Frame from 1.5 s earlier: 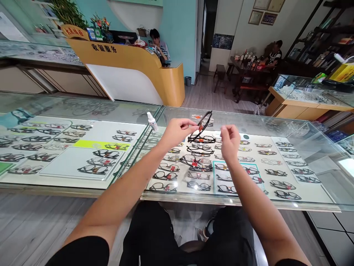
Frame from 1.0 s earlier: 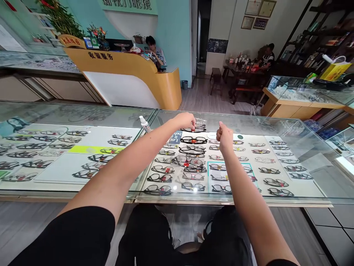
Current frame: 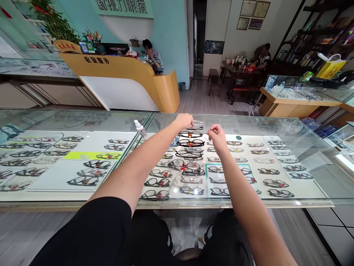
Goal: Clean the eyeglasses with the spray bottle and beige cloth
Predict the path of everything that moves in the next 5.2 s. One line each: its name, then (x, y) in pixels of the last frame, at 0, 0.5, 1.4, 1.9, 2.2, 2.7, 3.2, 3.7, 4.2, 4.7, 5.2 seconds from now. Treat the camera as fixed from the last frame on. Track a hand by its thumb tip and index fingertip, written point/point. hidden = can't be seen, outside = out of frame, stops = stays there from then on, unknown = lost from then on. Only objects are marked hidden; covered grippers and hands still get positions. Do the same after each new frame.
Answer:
black half-rim eyeglasses: (194, 127) (189, 123) (183, 137) (183, 137) (185, 140) (190, 140) (177, 130) (172, 132) (169, 132) (171, 133) (173, 134)
left hand: (191, 128)/(192, 126) (190, 124)/(188, 124) (186, 139)/(186, 139) (185, 138)/(184, 139) (187, 141)/(185, 142) (189, 143)/(188, 143) (177, 132)/(177, 133) (176, 132)/(176, 132) (170, 128)/(170, 129) (173, 130)/(174, 130) (173, 128)/(177, 132)
right hand: (207, 130)/(212, 130) (203, 134)/(209, 132) (188, 140)/(191, 143) (201, 132)/(201, 133) (207, 129)/(210, 125) (193, 141)/(198, 136) (200, 140)/(203, 130) (192, 139)/(198, 132) (185, 145)/(181, 140) (184, 145)/(183, 143) (186, 145)/(181, 141)

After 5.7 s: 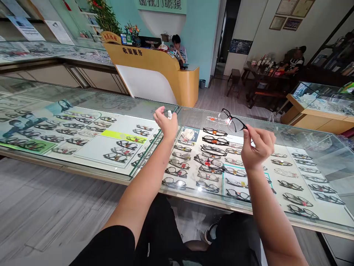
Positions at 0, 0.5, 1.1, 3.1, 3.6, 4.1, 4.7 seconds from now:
black half-rim eyeglasses: (232, 121) (234, 120) (219, 127) (228, 123) (227, 124) (219, 127) (219, 131)
small white spray bottle: (169, 116) (174, 110) (194, 125) (172, 118) stops
left hand: (173, 115)/(166, 108) (183, 111)/(178, 112) (193, 110)/(194, 134) (178, 122)/(174, 119) (212, 130)/(202, 113) (214, 130)/(207, 115) (218, 143)/(219, 122)
right hand: (245, 131)/(244, 126) (250, 130)/(248, 125) (232, 140)/(230, 134) (243, 132)/(241, 128) (243, 132)/(240, 127) (236, 135)/(233, 130) (225, 140)/(223, 142)

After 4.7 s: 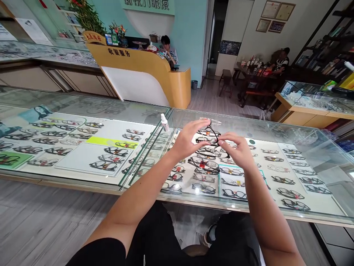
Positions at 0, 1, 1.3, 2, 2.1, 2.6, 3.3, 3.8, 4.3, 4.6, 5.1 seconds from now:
black half-rim eyeglasses: (211, 133) (224, 133) (224, 133) (220, 136) (218, 137) (214, 137) (214, 138) (213, 142) (210, 142) (213, 139) (210, 139)
beige cleaning cloth: hidden (187, 128) (197, 124) (210, 131) (211, 131) (206, 140) (208, 137) (212, 135) (210, 138) (210, 133) (209, 134)
left hand: (212, 145)/(211, 124) (186, 129)/(185, 127) (196, 126)/(194, 123) (207, 131)/(205, 127) (208, 132)/(207, 128) (207, 131)/(206, 140) (208, 132)/(210, 143) (212, 140)/(211, 139) (210, 134)/(207, 139) (209, 137)/(208, 134) (204, 130)/(204, 136)
right hand: (218, 141)/(216, 144) (223, 137)/(223, 138) (222, 136)/(221, 138) (216, 139)/(214, 143) (215, 140)/(212, 144) (212, 144)/(212, 148) (212, 144)/(210, 147) (212, 144)/(210, 150) (208, 147)/(205, 146) (213, 142)/(210, 146) (209, 146)/(206, 148)

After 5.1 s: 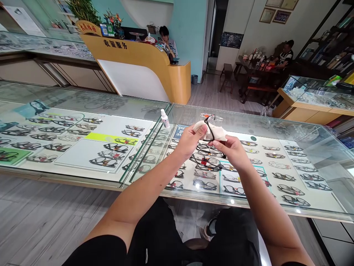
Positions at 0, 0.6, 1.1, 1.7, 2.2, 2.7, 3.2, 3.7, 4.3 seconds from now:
black half-rim eyeglasses: (212, 136) (212, 140) (230, 131) (229, 143) (226, 150) (220, 135) (218, 135) (218, 135) (221, 132)
beige cleaning cloth: (211, 131) (210, 133) (202, 114) (215, 123) (223, 131) (214, 140) (210, 143) (217, 144) (220, 141)
left hand: (207, 126)/(207, 132) (206, 125)/(207, 135) (205, 124)/(207, 121) (210, 139)/(218, 133) (211, 138)/(224, 133) (221, 144)/(208, 145) (222, 149)/(207, 148) (224, 154)/(217, 146) (222, 147)/(220, 141)
right hand: (212, 143)/(209, 145) (209, 146)/(209, 149) (230, 131)/(227, 138) (229, 134)/(223, 139) (224, 137)/(216, 142) (227, 132)/(226, 136) (221, 136)/(218, 139) (221, 134)/(218, 136) (224, 132)/(220, 133)

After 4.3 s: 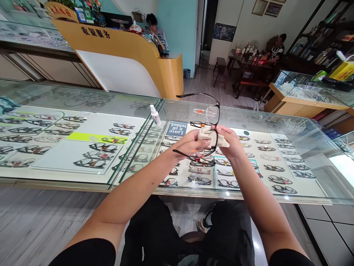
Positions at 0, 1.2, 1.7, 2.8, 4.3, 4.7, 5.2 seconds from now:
black half-rim eyeglasses: (213, 128) (225, 125) (217, 139) (201, 116) (203, 121) (205, 119) (208, 117)
beige cleaning cloth: (212, 137) (200, 129) (191, 128) (194, 127) (195, 130) (202, 132) (203, 129)
left hand: (214, 143)/(212, 137) (198, 121)/(201, 124) (187, 117)/(192, 124) (194, 121)/(198, 126) (202, 124)/(200, 131) (208, 137)/(202, 132) (207, 133)/(203, 132)
right hand: (216, 127)/(212, 129) (227, 124)/(224, 125) (236, 136)/(228, 134) (203, 118)/(199, 121) (204, 121)/(200, 123) (207, 118)/(202, 120) (208, 118)/(204, 119)

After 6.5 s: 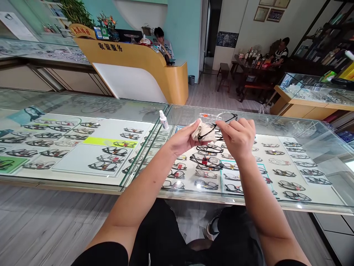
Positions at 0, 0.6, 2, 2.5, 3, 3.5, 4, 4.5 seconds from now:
black half-rim eyeglasses: (217, 126) (213, 139) (207, 140) (208, 136) (197, 139) (210, 127) (216, 122) (219, 119)
beige cleaning cloth: (204, 132) (205, 123) (201, 127) (200, 124) (195, 127) (187, 117) hidden hidden
left hand: (202, 118)/(206, 129) (209, 130)/(209, 128) (207, 130)/(202, 129) (202, 123)/(200, 127) (197, 118)/(197, 126) (186, 110)/(186, 114) unknown
right hand: (221, 123)/(215, 123) (213, 132)/(215, 134) (207, 136)/(209, 139) (208, 131)/(208, 136) (198, 138)/(200, 140) (211, 126)/(211, 130) (218, 123)/(216, 125) (222, 118)/(220, 122)

